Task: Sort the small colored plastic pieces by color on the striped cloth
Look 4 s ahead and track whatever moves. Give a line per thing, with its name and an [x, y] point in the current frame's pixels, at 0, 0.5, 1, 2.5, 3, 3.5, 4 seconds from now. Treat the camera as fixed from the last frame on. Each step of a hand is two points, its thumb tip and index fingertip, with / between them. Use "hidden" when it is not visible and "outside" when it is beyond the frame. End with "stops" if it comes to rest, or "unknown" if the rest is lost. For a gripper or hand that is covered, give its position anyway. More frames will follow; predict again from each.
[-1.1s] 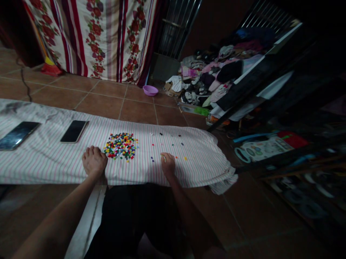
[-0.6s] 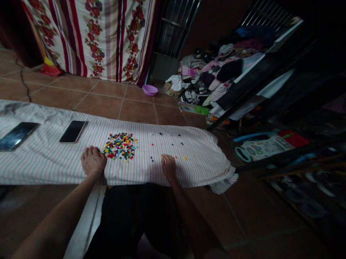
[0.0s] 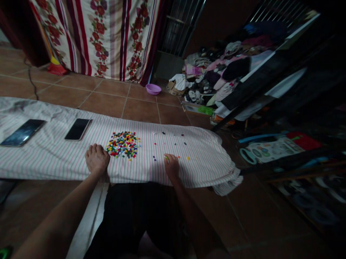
right hand: [167, 159]/[164, 156] [167, 158]/[164, 157] [166, 158]/[163, 156] [165, 158]/[163, 156] [166, 158]/[164, 156] [155, 161]/[151, 157] [156, 159]/[153, 156]

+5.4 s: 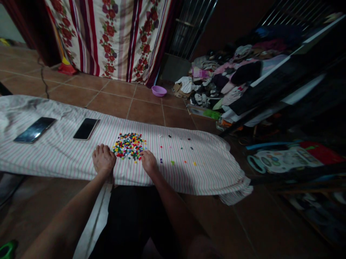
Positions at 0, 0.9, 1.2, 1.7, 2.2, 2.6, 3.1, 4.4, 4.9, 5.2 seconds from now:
dark violet plastic piece: [143, 154] [164, 158] [163, 160] stops
right hand: [143, 156]/[139, 155] [166, 160]/[162, 157] [165, 162]/[161, 158] [162, 162]/[160, 159] [163, 160]/[161, 158] [155, 154]/[152, 151] [148, 150]/[145, 146] [147, 150]/[146, 149] stops

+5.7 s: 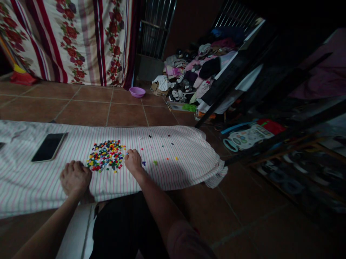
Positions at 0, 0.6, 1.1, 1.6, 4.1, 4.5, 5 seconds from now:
red-orange plastic piece: [126, 155] [137, 150] [172, 140] [181, 138] [178, 137] stops
right hand: [127, 155]/[127, 154] [137, 151]/[135, 148] [171, 140]/[169, 138] [181, 138]/[178, 137] [178, 138]/[175, 136] stops

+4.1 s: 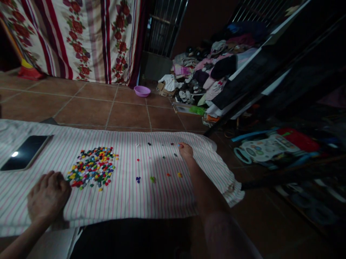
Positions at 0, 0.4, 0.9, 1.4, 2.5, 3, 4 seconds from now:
right hand: [182, 147]/[178, 144] [182, 147]/[178, 144] [182, 147]/[179, 144] [185, 150]/[183, 147] [113, 167]/[111, 163] [111, 167]/[109, 166] [110, 163]/[109, 161]

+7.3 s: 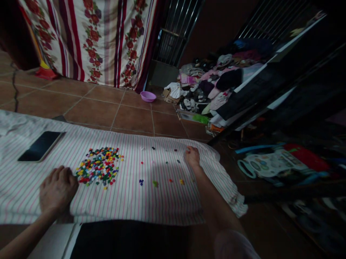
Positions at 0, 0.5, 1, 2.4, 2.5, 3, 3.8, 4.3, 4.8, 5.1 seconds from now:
yellow-green plastic piece: hidden hidden hidden [118, 168] [118, 167] [119, 168] [153, 171] [155, 180] stops
right hand: [188, 151]/[186, 147] [142, 162]/[138, 160] [122, 169]/[117, 166] [119, 169]/[118, 168] [119, 169]/[118, 167] [119, 169]/[117, 167] [154, 174]/[150, 169] [157, 181]/[153, 180] stops

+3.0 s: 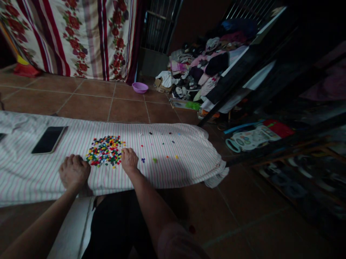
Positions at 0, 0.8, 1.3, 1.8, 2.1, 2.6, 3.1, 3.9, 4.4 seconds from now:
yellow-green plastic piece: [123, 152] [153, 151] [155, 158] [154, 158] [155, 159] stops
right hand: [123, 153]/[121, 152] [154, 153]/[150, 150] [157, 159]/[153, 158] [155, 159]/[152, 159] [154, 158]/[152, 157] [148, 154]/[145, 151] [129, 146]/[124, 144] [126, 141]/[124, 142] [129, 140]/[127, 139]

